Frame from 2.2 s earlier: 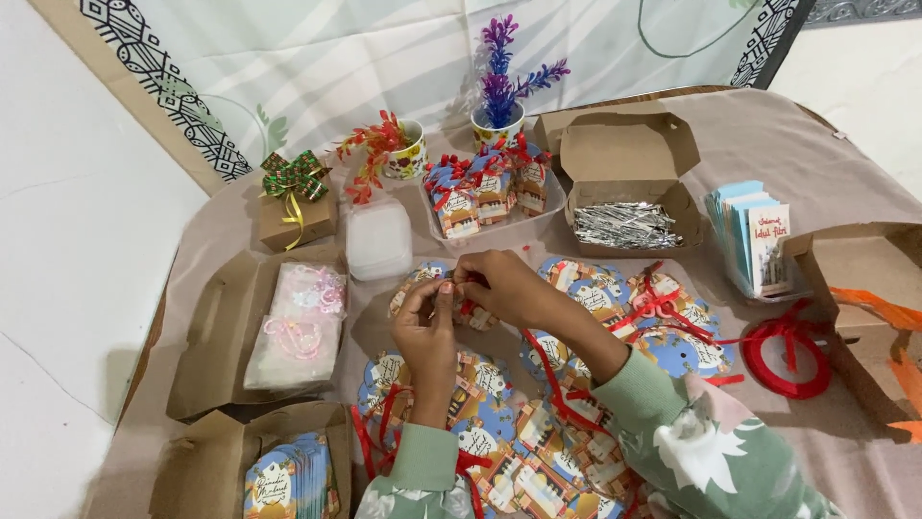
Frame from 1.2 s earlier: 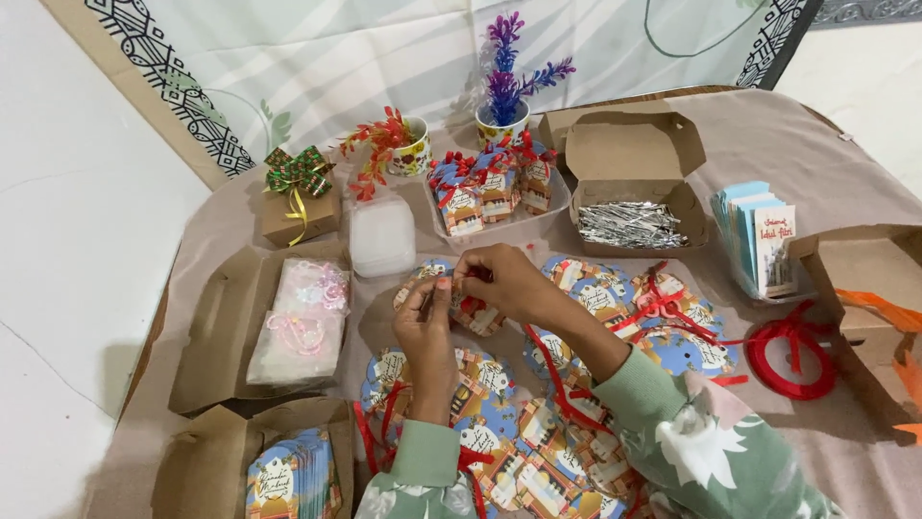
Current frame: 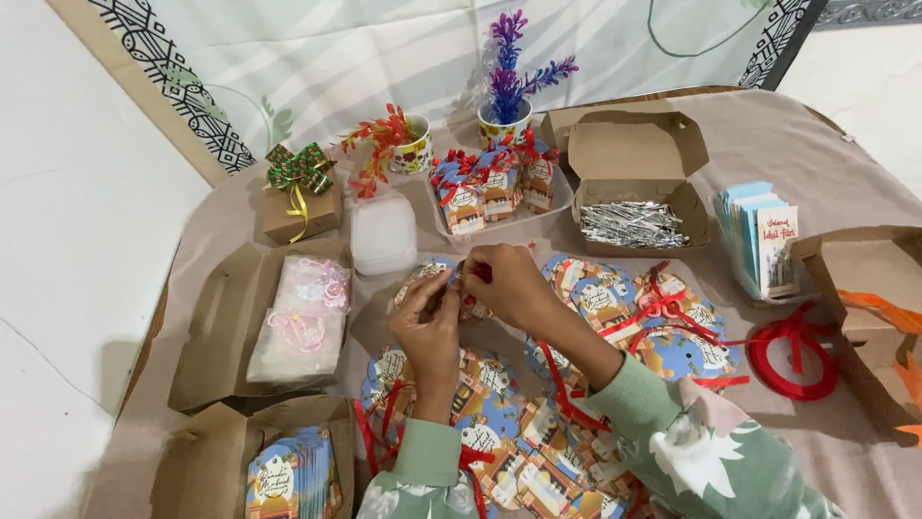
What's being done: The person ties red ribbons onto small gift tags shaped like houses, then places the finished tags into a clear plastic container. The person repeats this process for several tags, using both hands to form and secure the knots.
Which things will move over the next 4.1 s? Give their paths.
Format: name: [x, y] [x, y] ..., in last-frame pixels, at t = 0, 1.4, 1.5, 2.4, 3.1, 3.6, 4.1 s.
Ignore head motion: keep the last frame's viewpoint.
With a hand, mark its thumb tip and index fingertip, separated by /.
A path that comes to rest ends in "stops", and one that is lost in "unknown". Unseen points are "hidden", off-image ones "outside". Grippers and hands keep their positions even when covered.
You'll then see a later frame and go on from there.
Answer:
right hand: [464, 276]/[468, 278] [466, 277]/[462, 260] [460, 278]/[459, 251] [462, 277]/[459, 273] [463, 280]/[460, 274] [465, 273]/[461, 266] [463, 276]/[452, 266]

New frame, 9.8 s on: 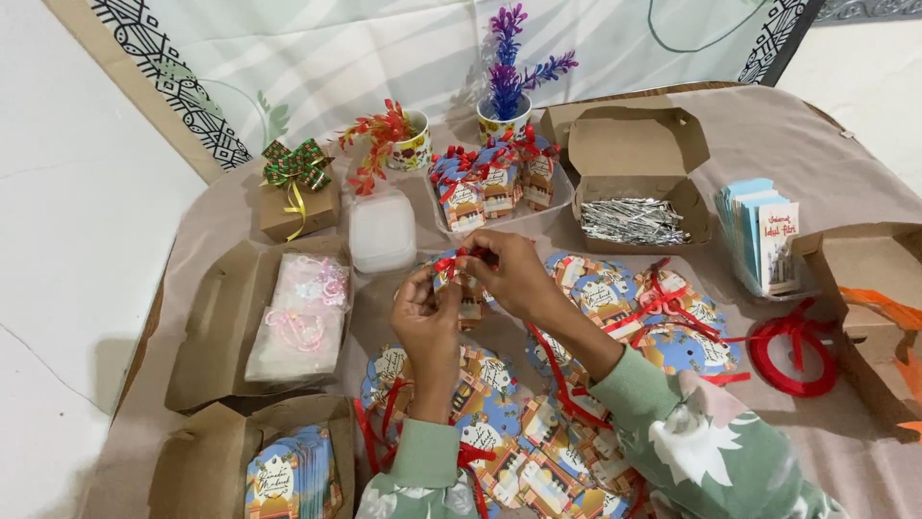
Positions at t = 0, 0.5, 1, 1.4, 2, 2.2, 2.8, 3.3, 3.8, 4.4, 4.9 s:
house-shaped gift tag: [444, 278] [436, 273] [432, 278] [430, 280] [449, 283] [452, 282] [461, 276] [442, 276] [434, 279] [479, 194] [491, 162]
short red ribbon: [449, 262] [437, 262] [434, 266] [430, 272] [453, 271] [456, 269] [458, 255] [445, 257] [442, 255] [526, 165] [540, 139]
short red ribbon: hidden hidden hidden hidden hidden hidden hidden hidden hidden [524, 252] [562, 221]
left hand: [460, 281]/[445, 267] [450, 285]/[433, 277] [448, 280]/[431, 277] [448, 269]/[441, 267] [464, 279]/[442, 267] [466, 279]/[440, 267] [475, 286]/[464, 278] [465, 276]/[454, 271] [465, 273]/[448, 265] [439, 278]/[419, 265] [446, 281]/[434, 269]
right hand: [463, 264]/[458, 259] [464, 255]/[457, 254] [454, 273]/[446, 271] [450, 281]/[447, 273] [463, 272]/[463, 277] [462, 273]/[459, 276] [473, 250]/[469, 252] [469, 260]/[465, 264] [466, 263]/[462, 262] [543, 181]/[543, 174] [562, 159]/[559, 161]

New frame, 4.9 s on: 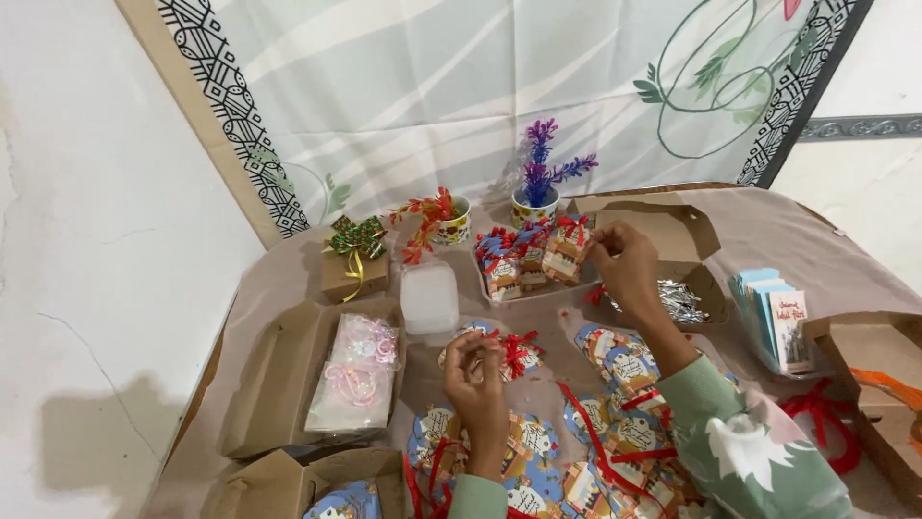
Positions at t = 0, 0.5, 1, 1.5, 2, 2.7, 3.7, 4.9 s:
house-shaped gift tag: [566, 251] [564, 255] [565, 257] [571, 264] [571, 264] [571, 264] [571, 264] [542, 265]
short red ribbon: [596, 294] [596, 294] [596, 294] [596, 294] [593, 298] [562, 323] [536, 318] [536, 318]
left hand: [494, 346]/[483, 335] [494, 348]/[493, 342] [494, 347]/[494, 340] [493, 348]/[494, 343] [493, 348]/[492, 344] [489, 348]/[487, 342] [474, 345]/[478, 340] [475, 346]/[476, 340]
right hand: [593, 244]/[591, 245] [585, 248]/[584, 248] [579, 254]/[588, 248] [600, 272]/[603, 251] [601, 301]/[601, 290] [561, 319]/[563, 322] [601, 261]/[595, 262] [565, 255]/[551, 263]

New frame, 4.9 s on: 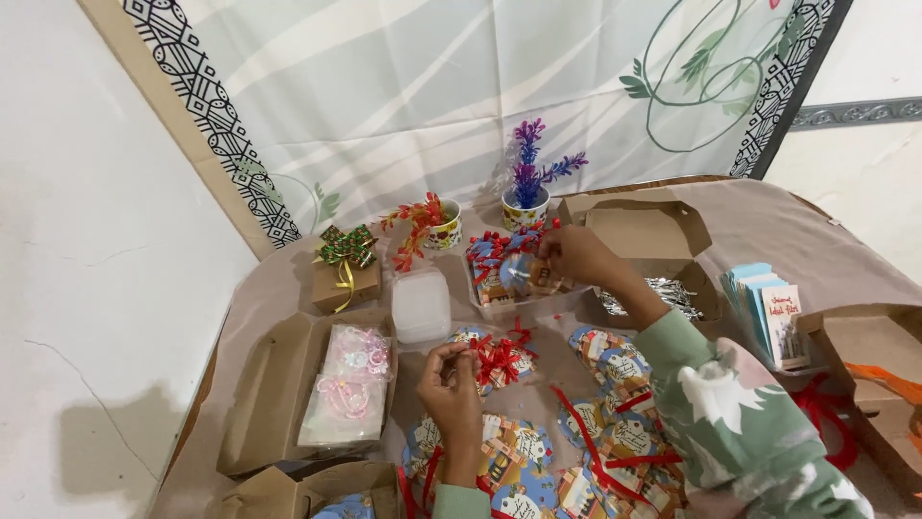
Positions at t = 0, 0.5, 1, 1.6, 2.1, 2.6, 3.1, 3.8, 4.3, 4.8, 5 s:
house-shaped gift tag: [527, 272] [490, 317] [478, 330] [490, 317] [520, 266] [526, 268] [525, 264] [590, 209] [522, 275] [455, 356] [447, 357]
short red ribbon: hidden [479, 305] [461, 300] [494, 286] [533, 237] [536, 236] [538, 224] [615, 177] [516, 238] [440, 336] [441, 334]
left hand: [467, 353]/[469, 347] [468, 343]/[481, 334] [491, 355]/[478, 333] [472, 346]/[461, 348] [474, 347]/[475, 344] [471, 346]/[470, 340] [474, 347]/[472, 345] [463, 347]/[459, 346] [499, 353]/[492, 328] [467, 340]/[472, 358] [468, 332]/[463, 383]
right hand: [558, 257]/[544, 265] [498, 310]/[500, 316] [484, 323]/[487, 334] [499, 321]/[521, 321] [548, 264]/[539, 266] [558, 256]/[555, 265] [556, 241]/[561, 260] [618, 203]/[597, 199] [543, 254]/[542, 267] [484, 327]/[482, 328] [492, 327]/[490, 335]

